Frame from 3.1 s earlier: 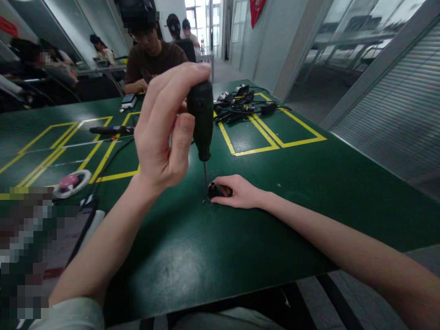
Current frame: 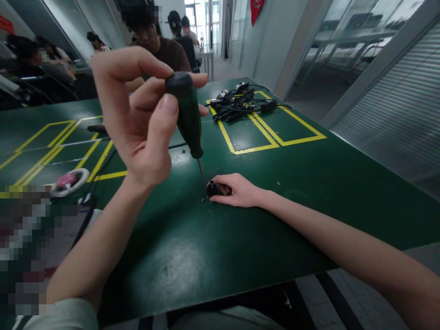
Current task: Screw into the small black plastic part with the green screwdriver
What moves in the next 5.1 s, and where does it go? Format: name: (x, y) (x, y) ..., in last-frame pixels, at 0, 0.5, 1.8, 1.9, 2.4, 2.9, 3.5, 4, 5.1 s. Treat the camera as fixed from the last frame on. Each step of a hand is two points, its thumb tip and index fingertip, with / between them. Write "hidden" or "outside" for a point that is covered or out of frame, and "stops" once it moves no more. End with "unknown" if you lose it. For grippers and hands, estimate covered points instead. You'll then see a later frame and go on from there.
green screwdriver: hidden (192, 127) (191, 122) (189, 124) (173, 128) (182, 122) (182, 123) (181, 123) (173, 124)

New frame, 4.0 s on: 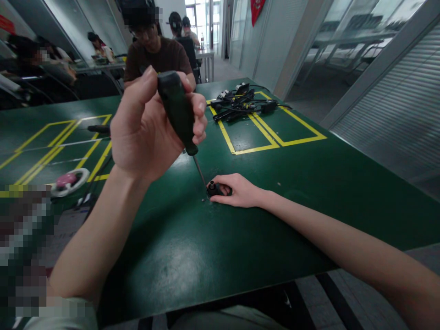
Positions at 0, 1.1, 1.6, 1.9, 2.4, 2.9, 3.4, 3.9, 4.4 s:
green screwdriver: (182, 122) (174, 123) (173, 123) (176, 124) (178, 123) (181, 123) (182, 121) (185, 122) (188, 123)
left hand: (151, 69)/(190, 87) (130, 52)/(185, 92) (138, 69)/(184, 93) (146, 70)/(183, 100) (144, 71)/(185, 93) (148, 69)/(186, 86) (150, 70)/(185, 82) (159, 75)/(194, 85) (161, 72)/(200, 89)

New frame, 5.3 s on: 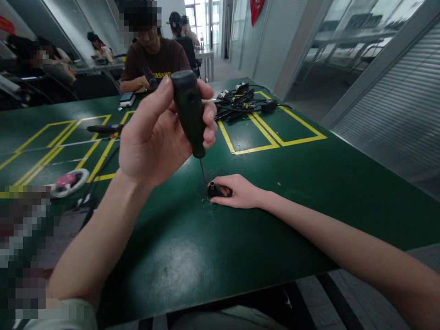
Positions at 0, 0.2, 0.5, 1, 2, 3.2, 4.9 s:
green screwdriver: (192, 123) (191, 123) (188, 123) (187, 123) (189, 123) (187, 121) (167, 119)
left hand: (167, 78)/(212, 93) (172, 85)/(205, 93) (157, 70)/(216, 93) (170, 86)/(198, 95) (164, 75)/(204, 95) (162, 74)/(199, 97) (192, 98)/(172, 87)
right hand: (209, 202)/(210, 192) (210, 202)/(210, 192) (209, 202)/(209, 192) (211, 187)/(209, 186) (211, 189)/(211, 189) (208, 204)/(211, 194) (208, 204)/(211, 193)

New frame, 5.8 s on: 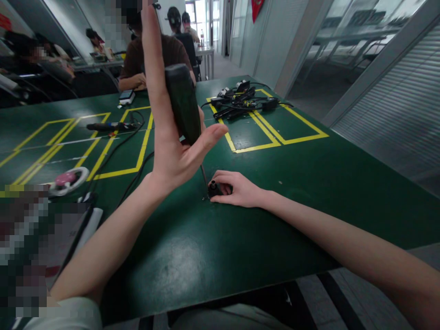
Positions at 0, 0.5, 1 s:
green screwdriver: (191, 115) (206, 114) (196, 119)

